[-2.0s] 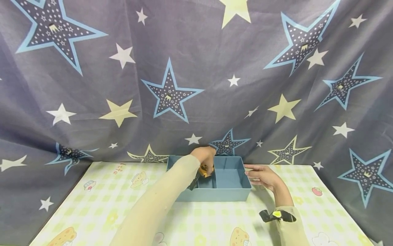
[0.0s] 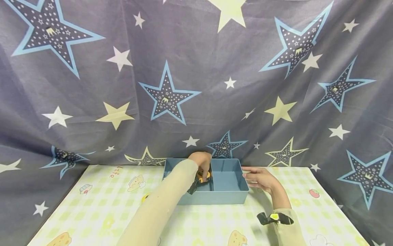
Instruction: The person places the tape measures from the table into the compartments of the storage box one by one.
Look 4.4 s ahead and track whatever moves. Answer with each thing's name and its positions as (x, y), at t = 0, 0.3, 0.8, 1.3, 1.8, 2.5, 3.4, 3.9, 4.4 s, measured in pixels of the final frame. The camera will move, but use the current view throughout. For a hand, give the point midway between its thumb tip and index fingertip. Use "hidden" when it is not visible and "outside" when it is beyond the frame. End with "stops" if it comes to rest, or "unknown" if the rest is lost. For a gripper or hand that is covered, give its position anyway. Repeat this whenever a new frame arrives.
left hand: (201, 171) (200, 175) (199, 177) (199, 176) (199, 175) (201, 168) (196, 162) (163, 167) (152, 182)

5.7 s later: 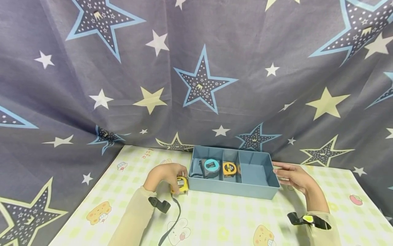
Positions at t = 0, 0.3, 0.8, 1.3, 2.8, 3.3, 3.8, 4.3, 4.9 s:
yellow tape measure with black strap: (181, 184) (181, 184) (181, 183) (179, 175) (176, 166) (179, 163) (178, 163) (179, 163) (181, 159)
left hand: (177, 185) (176, 186) (176, 186) (174, 178) (175, 167) (176, 164) (176, 162) (176, 162) (178, 157)

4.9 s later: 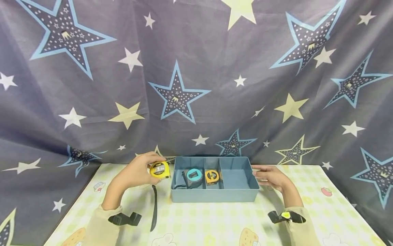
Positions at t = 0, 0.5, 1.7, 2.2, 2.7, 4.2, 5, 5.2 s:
yellow tape measure with black strap: (160, 170) (166, 164) (200, 142) (220, 137) (228, 136) (249, 138) (244, 148) (243, 151)
left hand: (159, 169) (165, 165) (198, 144) (218, 139) (224, 137) (246, 139) (242, 149) (240, 151)

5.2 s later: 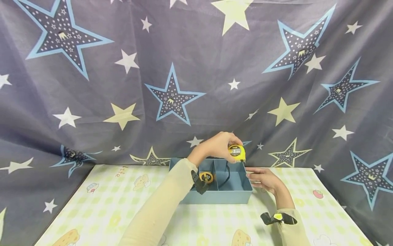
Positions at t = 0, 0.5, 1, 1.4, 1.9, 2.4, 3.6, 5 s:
yellow tape measure with black strap: (236, 152) (234, 157) (233, 157) (232, 158) (233, 157) (233, 157) (236, 165) (230, 171)
left hand: (234, 153) (232, 157) (231, 157) (230, 158) (230, 157) (231, 157) (232, 164) (226, 170)

